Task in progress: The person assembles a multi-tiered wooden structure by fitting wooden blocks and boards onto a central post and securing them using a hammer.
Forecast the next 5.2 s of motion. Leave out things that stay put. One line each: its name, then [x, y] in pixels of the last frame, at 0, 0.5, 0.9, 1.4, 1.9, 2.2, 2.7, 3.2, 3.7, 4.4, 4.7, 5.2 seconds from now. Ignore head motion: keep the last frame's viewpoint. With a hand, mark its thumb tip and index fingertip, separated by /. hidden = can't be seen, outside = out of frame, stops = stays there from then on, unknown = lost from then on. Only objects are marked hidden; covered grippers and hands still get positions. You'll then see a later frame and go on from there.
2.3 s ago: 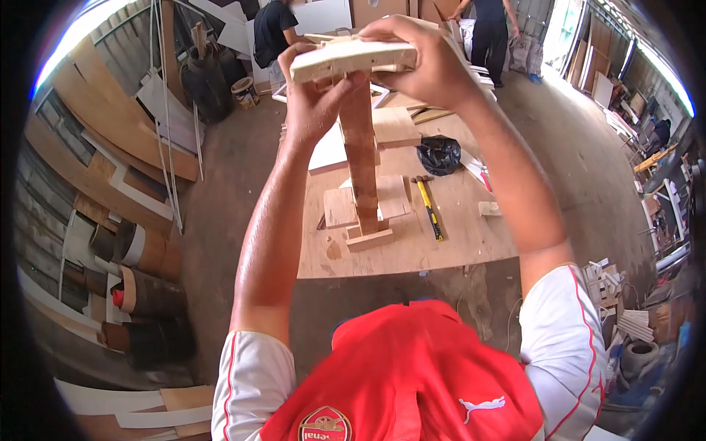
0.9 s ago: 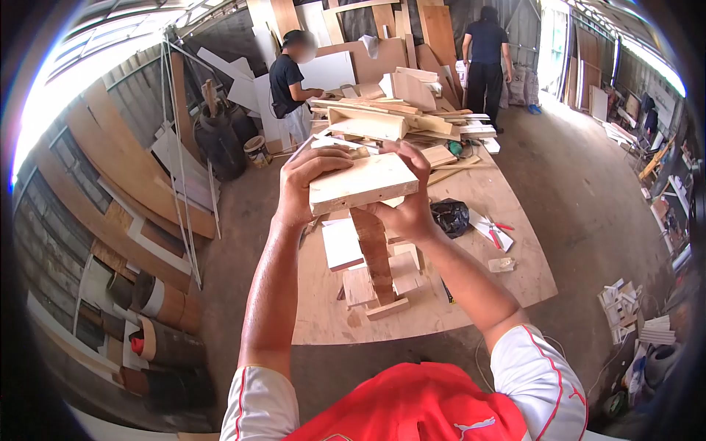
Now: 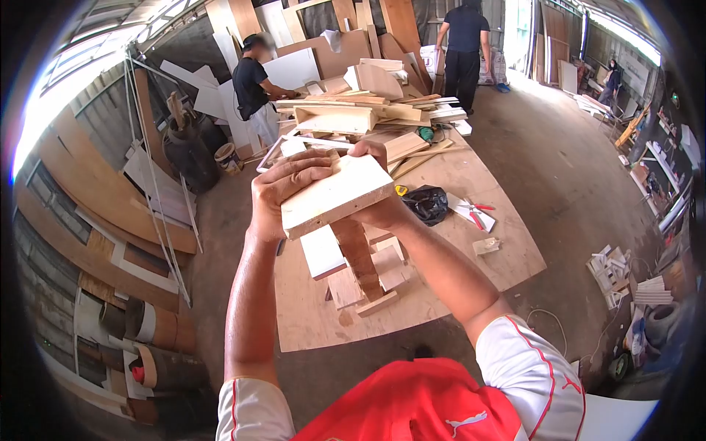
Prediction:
multi-tiered wooden post structure: [352, 240] [354, 253] [352, 249] [353, 248] [355, 245] [354, 241] [352, 232] [401, 237] [445, 237] [423, 235] [420, 240] [402, 242]
left hand: [331, 195]/[329, 169] [334, 196]/[333, 171] [337, 199]/[336, 172] [337, 202]/[335, 172] [331, 194]/[335, 172] [332, 192]/[334, 170] [322, 186]/[317, 162] [287, 269]/[303, 241] [384, 305]/[383, 303] [409, 305]/[410, 309] [406, 312]/[401, 326] [407, 287]/[406, 276]
right hand: [325, 218]/[350, 151] [340, 228]/[367, 164] [374, 269]/[387, 252] [380, 249]/[405, 216] [381, 248]/[408, 214] [363, 261]/[368, 247] [358, 258]/[365, 246] [424, 247]/[438, 230] [432, 246]/[437, 227] [411, 261]/[412, 253] [403, 262]/[405, 259] [394, 256]/[396, 251]

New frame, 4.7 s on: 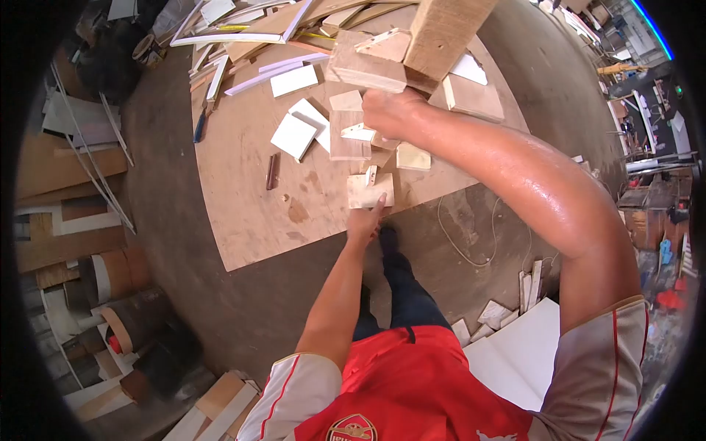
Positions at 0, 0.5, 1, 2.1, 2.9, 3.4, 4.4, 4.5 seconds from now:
multi-tiered wooden post structure: [406, 97] [378, 97] [361, 101] [359, 112] [350, 111] [361, 109] [376, 124] [380, 126]
yellow and black hammer: [441, 138] [441, 138] [441, 138] [441, 138] [412, 120] [435, 173] [385, 212] [392, 214]
left hand: [382, 198]/[374, 217] [382, 164]/[377, 148] [381, 157]/[375, 144] [385, 151]/[380, 145] [381, 153]/[370, 136] [384, 154]/[372, 136] [388, 152]/[382, 138] [390, 156]/[382, 140]
right hand: [386, 129]/[389, 123] [371, 118]/[373, 110] [379, 185]/[380, 179] [379, 209]/[390, 171] [407, 146]/[419, 141] [429, 210]/[427, 211] [394, 250]/[397, 241] [398, 253]/[401, 244]

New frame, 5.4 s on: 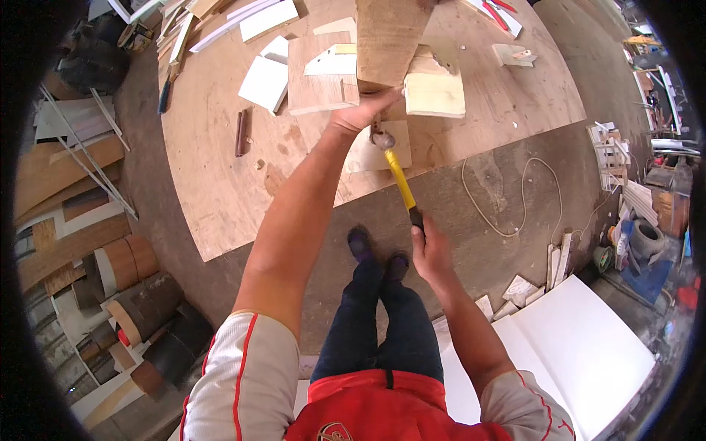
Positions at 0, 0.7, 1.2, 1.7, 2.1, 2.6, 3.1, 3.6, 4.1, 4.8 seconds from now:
multi-tiered wooden post structure: [385, 51] [388, 51] [389, 50] [383, 51] [383, 52] [381, 52] [379, 46] [369, 28] outside outside
yellow and black hammer: [400, 182] [396, 181] [415, 190] [398, 177] [399, 180] [394, 179] [401, 189] [468, 154] [416, 69] outside
left hand: [403, 94]/[393, 70] [401, 95]/[394, 76] [403, 96]/[392, 71] [396, 95]/[391, 80] [397, 98]/[391, 82] [395, 97]/[389, 76] [395, 99]/[387, 76] [388, 102]/[381, 84] [324, 71]/[316, 68] [160, 42]/[152, 38]
right hand: [414, 228]/[418, 211] [412, 233]/[415, 217] [419, 236]/[423, 217] [415, 228]/[419, 209] [415, 229]/[418, 210] [412, 226]/[417, 207] [422, 234]/[425, 216] [474, 205]/[478, 195] [442, 112]/[453, 107] unknown

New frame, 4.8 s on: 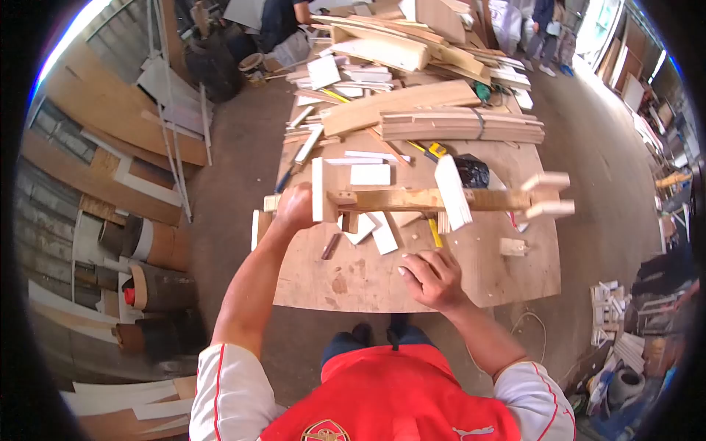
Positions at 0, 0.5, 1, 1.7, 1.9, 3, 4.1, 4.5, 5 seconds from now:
multi-tiered wooden post structure: [403, 200] [298, 166] [231, 178] [277, 196] [261, 218] [245, 287] [318, 292] [321, 278] [319, 275]
left hand: [328, 208]/[323, 199] [248, 143]/[243, 126] [189, 117]/[188, 113] [118, 165]/[149, 124] [160, 132]/[217, 111] [172, 201]/[247, 183] [249, 257]/[258, 236] [249, 221]/[261, 209] [264, 228]/[273, 210]
right hand: [407, 268]/[409, 258] [333, 211]/[342, 145] [242, 209]/[243, 179] [270, 225]/[274, 201] [280, 235]/[283, 207] unknown

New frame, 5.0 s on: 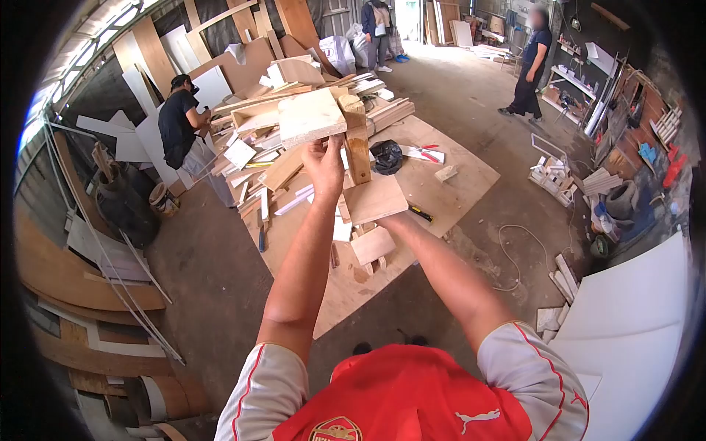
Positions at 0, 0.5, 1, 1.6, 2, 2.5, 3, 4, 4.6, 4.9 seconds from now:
left hand: [338, 131]/[336, 125] [340, 127]/[343, 127] [360, 143]/[353, 140] [371, 161]/[352, 147] [302, 167]/[306, 168] [326, 223]/[313, 221] [332, 220]/[323, 219] [338, 223]/[331, 220] stops
right hand: [358, 204]/[358, 193] [359, 203]/[359, 192] [358, 206]/[358, 194] [367, 215]/[367, 194] [360, 210]/[362, 196] [367, 211]/[370, 201] [389, 211]/[404, 197] [386, 217]/[388, 221] stops

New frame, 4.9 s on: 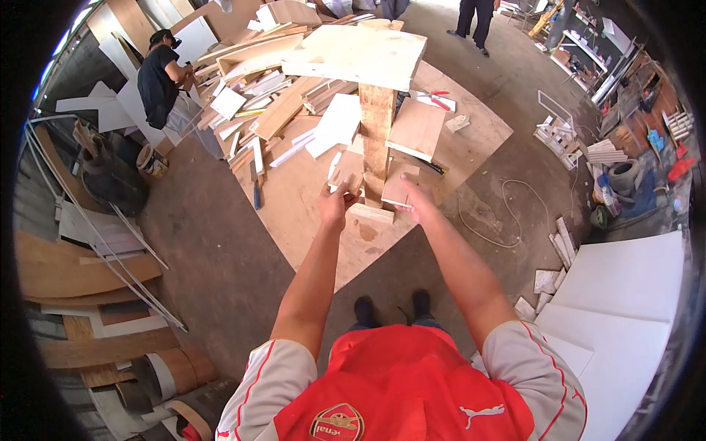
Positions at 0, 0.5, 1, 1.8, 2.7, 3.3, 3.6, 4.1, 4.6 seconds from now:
multi-tiered wooden post structure: [375, 146] [376, 147] [383, 145] [384, 140] [363, 129] [358, 144] [358, 144] [382, 118] [329, 131]
left hand: [347, 179]/[343, 178] [344, 179]/[342, 178] [349, 160]/[349, 173] [348, 161]/[345, 173] [396, 162]/[369, 156] [390, 165]/[368, 160] [391, 165]/[372, 159] [425, 136]/[404, 130] [384, 153]/[361, 148]
right hand: [402, 176]/[401, 180] [400, 175]/[400, 180] [366, 167]/[379, 153] [364, 167]/[375, 155] [428, 184]/[432, 161] [432, 181]/[430, 166] [423, 161]/[421, 148] [444, 142]/[443, 136] [416, 158]/[414, 157]

